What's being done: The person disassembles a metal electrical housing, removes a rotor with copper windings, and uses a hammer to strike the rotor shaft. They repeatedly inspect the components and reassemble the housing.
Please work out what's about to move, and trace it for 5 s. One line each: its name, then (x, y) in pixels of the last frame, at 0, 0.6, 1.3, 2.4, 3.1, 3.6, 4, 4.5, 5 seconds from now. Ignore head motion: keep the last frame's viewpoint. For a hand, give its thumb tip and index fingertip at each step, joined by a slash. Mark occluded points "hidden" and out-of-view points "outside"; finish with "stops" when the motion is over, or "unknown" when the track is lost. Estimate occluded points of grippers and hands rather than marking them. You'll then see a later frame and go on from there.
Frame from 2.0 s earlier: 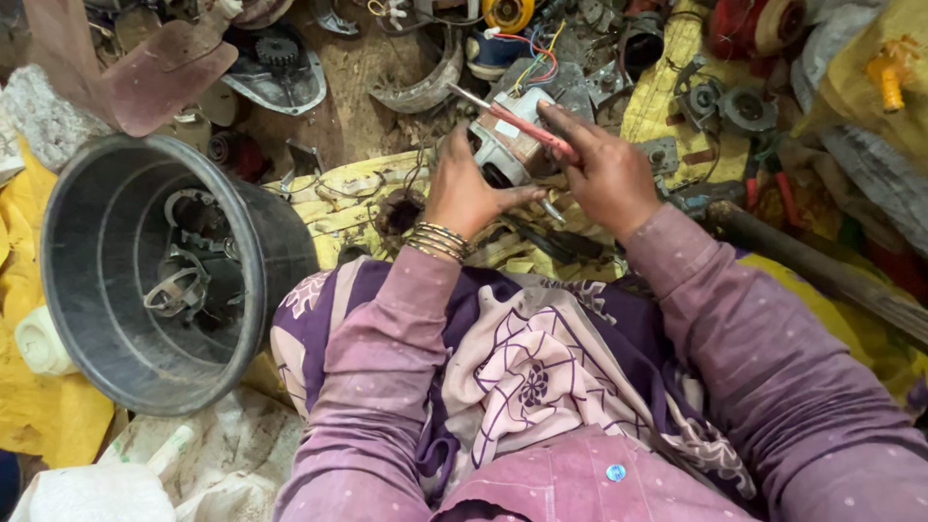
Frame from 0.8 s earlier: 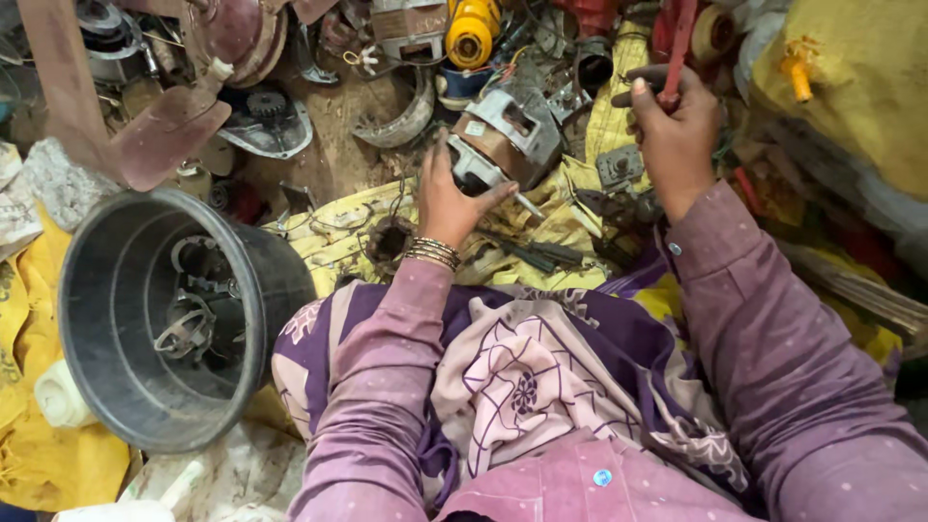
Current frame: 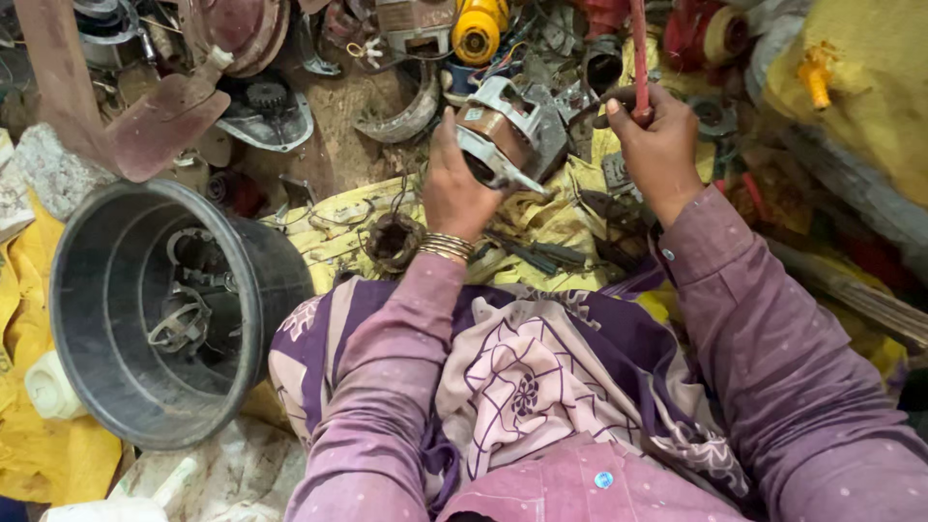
red-handled screwdriver: (639, 61) (631, 66) (534, 143) (532, 140) (524, 167) (588, 119) (580, 118) (574, 124) (565, 124)
rotor with shaft and silver end bracket: (489, 160) (492, 158) (484, 153) (488, 166) (491, 181) (484, 183) (485, 153) stops
left hand: (510, 180)/(442, 108) (508, 193)/(458, 107) (454, 130)/(459, 133) (465, 144)/(468, 172) (486, 159)/(444, 147) (495, 175)/(478, 161) (448, 118)/(423, 133) (455, 135)/(439, 140) (509, 192)/(428, 112)
right hand: (611, 105)/(612, 100) (607, 110)/(610, 109) (524, 187)/(535, 183) (525, 199)/(525, 168) (516, 223)/(527, 211) (563, 159)/(576, 154) (565, 164)/(573, 153) (578, 173)/(585, 123) (574, 175)/(564, 143)

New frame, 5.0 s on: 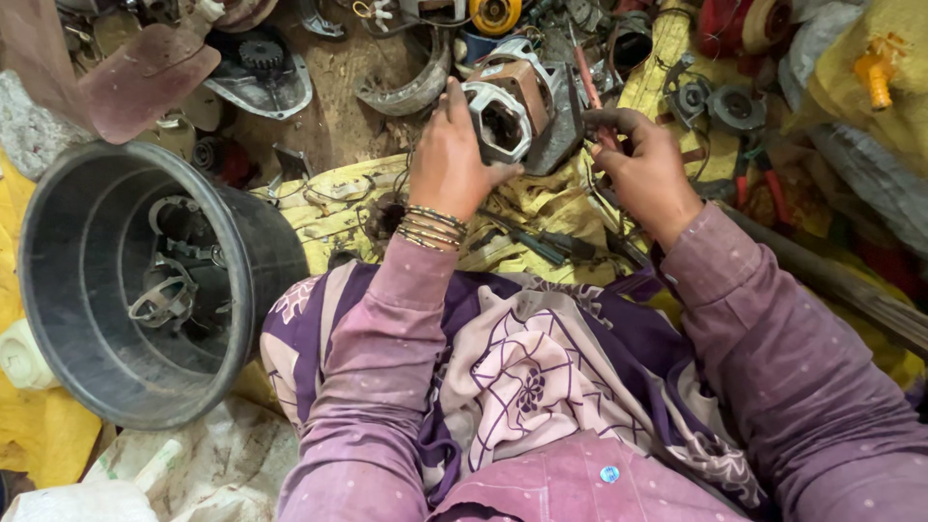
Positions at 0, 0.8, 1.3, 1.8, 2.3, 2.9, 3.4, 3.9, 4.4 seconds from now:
red-handled screwdriver: (593, 99) (586, 101) (580, 101) (587, 95) (597, 94) (616, 94) (606, 99) (592, 89) (592, 89)
rotor with shaft and silver end bracket: (497, 123) (499, 108) (495, 108) (493, 73) (440, 90) (465, 141) (495, 156) (557, 180) (572, 177)
motor stator housing with coloured wires: (516, 78) (521, 77) (521, 77) (531, 69) (484, 95) (438, 121) (386, 150) stops
left hand: (524, 169)/(444, 74) (460, 200)/(428, 166) (459, 188)/(437, 175) (444, 101)/(438, 88) (402, 58)/(400, 40) (367, 71)/(395, 68) (413, 87)/(438, 87) (506, 100)/(520, 73) (561, 238)/(563, 92)
right hand: (595, 155)/(588, 119) (595, 157)/(583, 127) (591, 159)/(581, 128) (596, 155)/(584, 123) (604, 155)/(596, 123) (626, 144)/(612, 116) (595, 147)/(603, 126) (554, 225)/(539, 199) (564, 232)/(549, 193)

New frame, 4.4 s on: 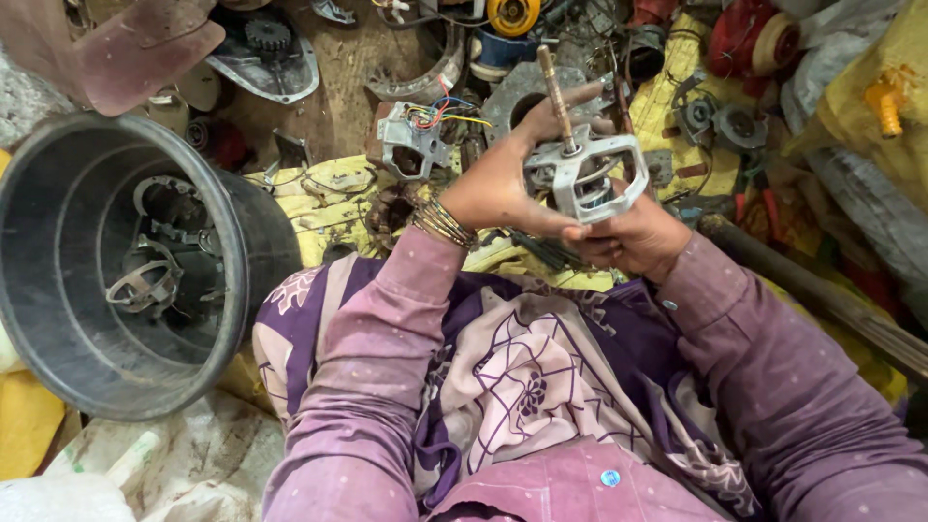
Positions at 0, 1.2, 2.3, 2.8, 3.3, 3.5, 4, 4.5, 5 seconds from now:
rotor with shaft and silver end bracket: (584, 180) (575, 170) (578, 214) (581, 170) (563, 144) (544, 129) (550, 135) (569, 122) (576, 107)
left hand: (574, 239)/(585, 93) (569, 256)/(568, 80) (540, 274)/(585, 69) (598, 232)/(543, 71) (566, 202)/(518, 45) (515, 160)/(506, 43) (516, 98)/(538, 99) (532, 115)/(541, 106) (546, 133)/(543, 111)
right hand: (573, 234)/(558, 194) (550, 231)/(564, 150) (642, 258)/(553, 188) (555, 224)/(568, 150) (568, 240)/(580, 154) (551, 221)/(566, 236) (558, 208)/(575, 267) (570, 190)/(572, 250) (556, 199)/(580, 235)

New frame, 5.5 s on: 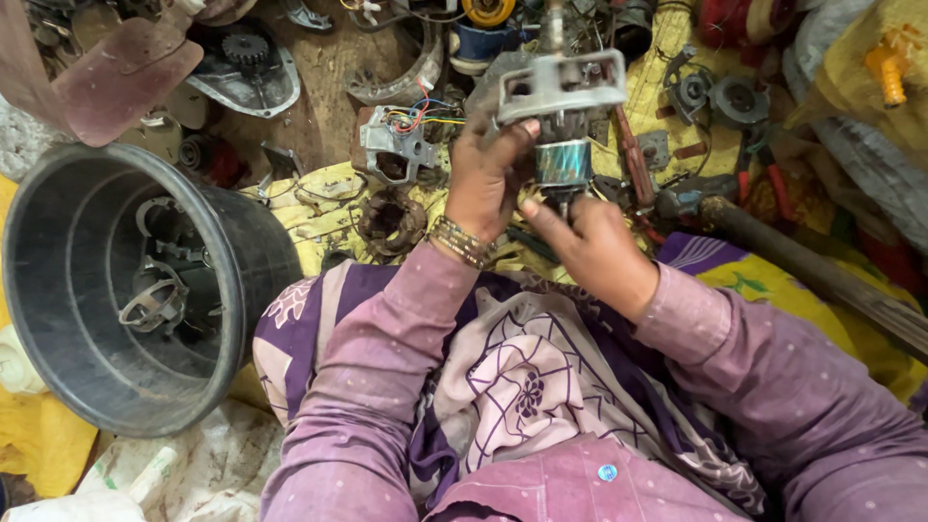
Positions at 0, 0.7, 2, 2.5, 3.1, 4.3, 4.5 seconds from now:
rotor with shaft and silver end bracket: (561, 104) (500, 140) (551, 126) (564, 99) (579, 141) (533, 178) (535, 178)
left hand: (530, 127)/(515, 92) (532, 145)/(571, 129) (517, 138)/(566, 105) (534, 135)/(560, 108) (513, 141)/(561, 129) (516, 220)/(497, 185) (504, 219)/(490, 190)
right hand: (532, 213)/(573, 244) (510, 241)/(538, 242) (550, 225)/(552, 225) (557, 208)/(556, 205) (563, 226)/(564, 218) (558, 180)/(559, 156) (559, 201)/(558, 162)

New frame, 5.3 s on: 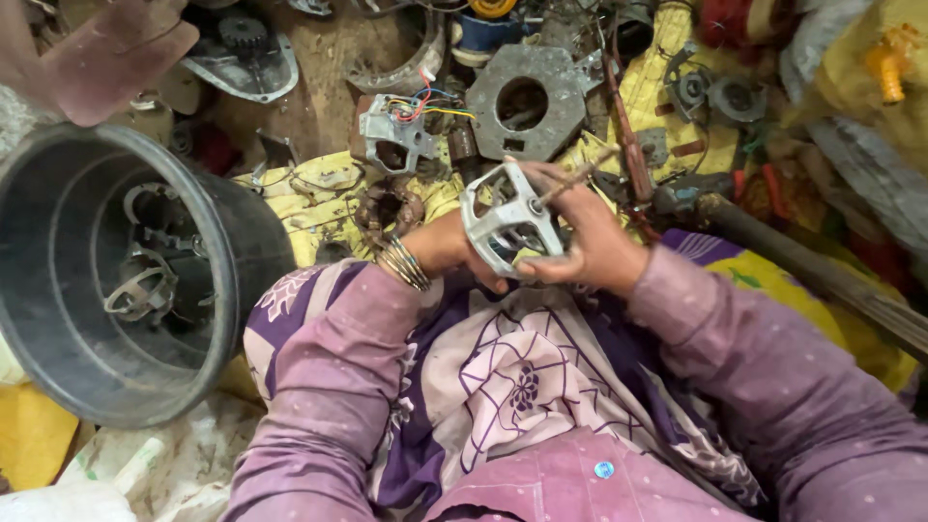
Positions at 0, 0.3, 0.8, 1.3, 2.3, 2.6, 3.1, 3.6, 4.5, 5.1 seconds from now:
rotor with shaft and silver end bracket: (512, 220) (522, 190) (507, 165) (492, 176) (487, 171) (492, 163) stops
wooden-handled hammer: (793, 260) (793, 260) (793, 260) (793, 260) (788, 261) (803, 282) (524, 163) (550, 156) (512, 181) (535, 175)
left hand: (499, 294)/(532, 235) (516, 233)/(502, 207) (494, 204)/(478, 173) (492, 221)/(470, 207) (493, 223)/(474, 208) (491, 206)/(476, 193) (490, 210)/(476, 199) (492, 215)/(476, 206) (491, 217)/(473, 204) (500, 207)/(480, 202)
right hand: (522, 268)/(521, 174) (518, 217)/(542, 202) (532, 220)/(541, 171) (520, 248)/(528, 206) (726, 194)/(744, 188) (707, 213)/(766, 193) (516, 163)/(548, 131) (549, 163)/(579, 139) (520, 190)/(561, 176) (537, 180)/(580, 169)

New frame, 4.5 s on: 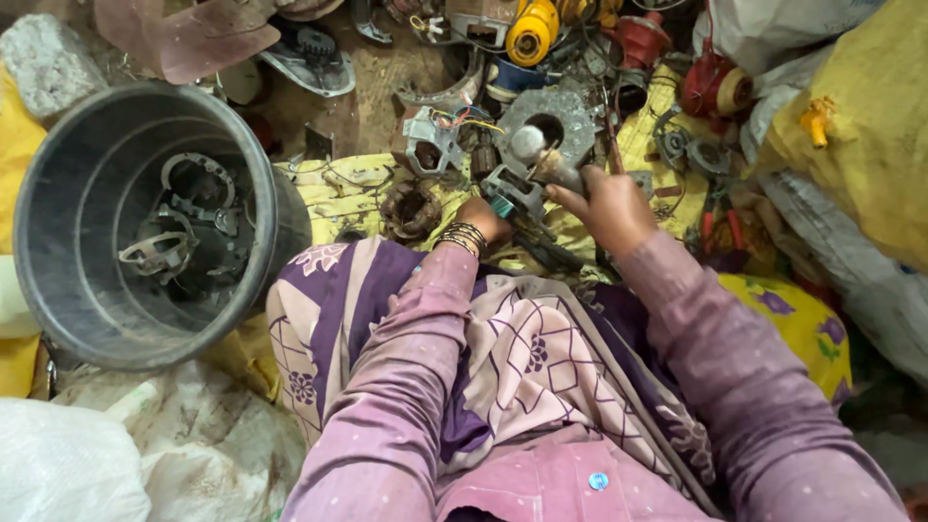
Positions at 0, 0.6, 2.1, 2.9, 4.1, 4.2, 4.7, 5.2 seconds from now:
wooden-handled hammer: (563, 171) (576, 174) (608, 145) (565, 178) (584, 153) (569, 162) (596, 161) (612, 155)
right hand: (554, 194)/(586, 189) (566, 190)/(599, 189) (598, 173)/(616, 171) (560, 196)/(588, 195) (573, 175)/(599, 171) (561, 186)/(589, 184) (582, 188)/(603, 176) (594, 178)/(611, 177)

